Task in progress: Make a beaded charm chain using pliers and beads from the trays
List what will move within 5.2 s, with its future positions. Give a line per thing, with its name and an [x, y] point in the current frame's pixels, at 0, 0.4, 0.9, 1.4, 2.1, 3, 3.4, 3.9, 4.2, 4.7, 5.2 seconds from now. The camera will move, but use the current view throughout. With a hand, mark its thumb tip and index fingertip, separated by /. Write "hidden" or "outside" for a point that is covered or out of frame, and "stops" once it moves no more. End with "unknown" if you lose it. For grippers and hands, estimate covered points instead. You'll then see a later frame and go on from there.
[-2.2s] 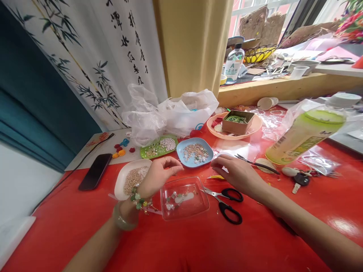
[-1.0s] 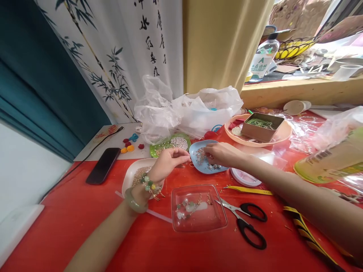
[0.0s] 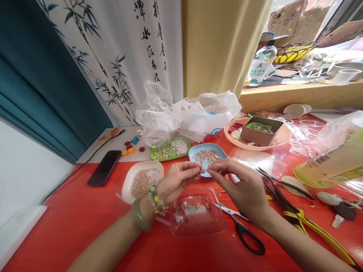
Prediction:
green and white beaded chain: [185, 211] [185, 211] [185, 211] [189, 209] [196, 206] [196, 206] [199, 207] [198, 223] [191, 224] [182, 205] [182, 210]
clear plastic tray: [197, 212] [197, 212] [197, 212] [197, 212] [197, 212] [197, 212] [197, 212] [197, 212] [197, 212] [195, 213] [198, 192]
left hand: [201, 170]/[201, 167] [204, 171]/[201, 170] [204, 178]/[201, 171] [199, 208]/[200, 212] [212, 195]/[209, 192] [216, 196]/[209, 194] [216, 196]/[215, 193] [224, 202]/[228, 203] [224, 205]/[222, 207] [211, 185]/[206, 184] [213, 188]/[208, 189]
right hand: [212, 170]/[211, 173] [208, 173]/[206, 176] [206, 176]/[204, 181] [220, 179]/[219, 186] [220, 205]/[224, 205] [216, 209]/[220, 211] [219, 203]/[221, 205] [225, 200]/[228, 205] [226, 207]/[224, 206] [217, 231]/[208, 222] [216, 210]/[209, 203]

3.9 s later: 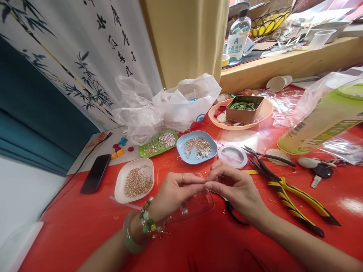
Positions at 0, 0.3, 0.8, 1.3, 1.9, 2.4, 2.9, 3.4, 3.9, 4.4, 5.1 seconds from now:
green and white beaded chain: [184, 208] [174, 211] [166, 196] [168, 201] [169, 200] [167, 203] [165, 194] hidden hidden hidden hidden
clear plastic tray: [191, 204] [191, 204] [184, 200] [188, 180] stops
black-handled needle-nose pliers: [263, 160] [263, 160] [263, 160] [263, 160] [263, 158] [267, 156] [241, 162] [207, 171] stops
left hand: [205, 184]/[211, 184] [203, 187]/[204, 189] [190, 171]/[188, 170] [193, 173]/[192, 174] [195, 174]/[193, 173] [194, 175]/[192, 175] [189, 167]/[189, 166] [181, 158]/[180, 156] [182, 159]/[181, 158] [183, 160]/[182, 158] [185, 160]/[184, 159]
right hand: [204, 182]/[209, 185] [202, 188]/[201, 187] [204, 211]/[196, 205] [204, 193]/[198, 188] [264, 166]/[272, 158] [270, 167]/[268, 164] unknown

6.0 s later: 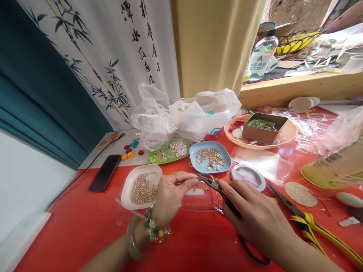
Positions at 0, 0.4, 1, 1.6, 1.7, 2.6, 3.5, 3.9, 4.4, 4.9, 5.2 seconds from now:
black-handled needle-nose pliers: [225, 196] [225, 197] [225, 201] [226, 201] [226, 201] [233, 204] [230, 202] [228, 202] [227, 203] [229, 206] [228, 207]
left hand: [199, 179]/[200, 179] [198, 177]/[199, 175] [200, 179]/[200, 177] [200, 180]/[201, 180] [200, 180]/[201, 179] [198, 181]/[198, 181] [199, 184]/[200, 184] [196, 184]/[199, 182] [197, 185]/[200, 183] [200, 187]/[203, 187] [200, 188]/[203, 190]
right hand: [227, 196]/[216, 183] [224, 200]/[211, 190] [227, 202]/[211, 204] [228, 202]/[213, 204] [228, 203]/[213, 206] [229, 208]/[216, 197] [227, 206]/[214, 193] [230, 205]/[212, 196] [231, 205]/[222, 211] [231, 210]/[217, 202] [232, 210]/[216, 202]

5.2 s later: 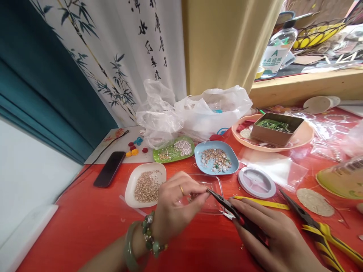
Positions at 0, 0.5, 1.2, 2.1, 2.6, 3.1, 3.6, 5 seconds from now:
green and white beaded chain: hidden hidden hidden hidden hidden hidden [190, 199] [183, 193]
black-handled needle-nose pliers: [238, 215] [240, 214] [239, 215] [240, 209] [239, 210] [239, 212] [205, 254] [211, 258]
left hand: [208, 192]/[211, 195] [216, 198]/[216, 193] [212, 196]/[213, 197] [204, 189]/[212, 186] [202, 188]/[214, 185] [203, 188]/[213, 188] [199, 177]/[201, 173] [188, 180]/[198, 173]
right hand: [241, 218]/[224, 207] [241, 218]/[226, 202] [247, 218]/[225, 203] [243, 212]/[229, 198] [246, 211]/[229, 198] [244, 216]/[226, 215] [224, 255]/[217, 254] [208, 187]/[204, 192]

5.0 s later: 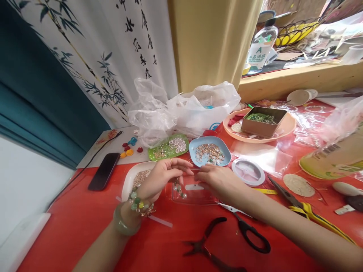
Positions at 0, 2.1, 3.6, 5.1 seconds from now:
green and white beaded chain: [179, 187] [184, 186] [184, 188] [195, 196]
left hand: [184, 174]/[192, 167] [192, 169]/[189, 169] [193, 171]/[191, 170] [203, 180]/[200, 180]
right hand: [203, 180]/[200, 185] [201, 157]/[202, 155] [203, 154]/[206, 156] [207, 183]/[203, 186]

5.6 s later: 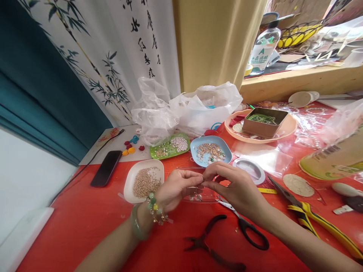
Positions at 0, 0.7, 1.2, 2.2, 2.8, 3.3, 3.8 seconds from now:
green and white beaded chain: [194, 195] [196, 192] [194, 197] [188, 211] [192, 209] [189, 212] [189, 212]
small white bead charm: [205, 179] [207, 173] [199, 184] [199, 185] [199, 182] [201, 181] [199, 185]
left hand: [206, 178]/[206, 183] [204, 181]/[208, 174] [194, 173]/[195, 166] [203, 175]/[201, 172] [203, 171]/[203, 172] [177, 204]/[180, 208] [168, 221]/[169, 225]
right hand: [203, 181]/[204, 182] [210, 172]/[210, 175] [201, 183]/[205, 188] [201, 190]/[206, 196] [200, 184]/[201, 189] [200, 182]/[205, 187] [199, 187]/[204, 191]

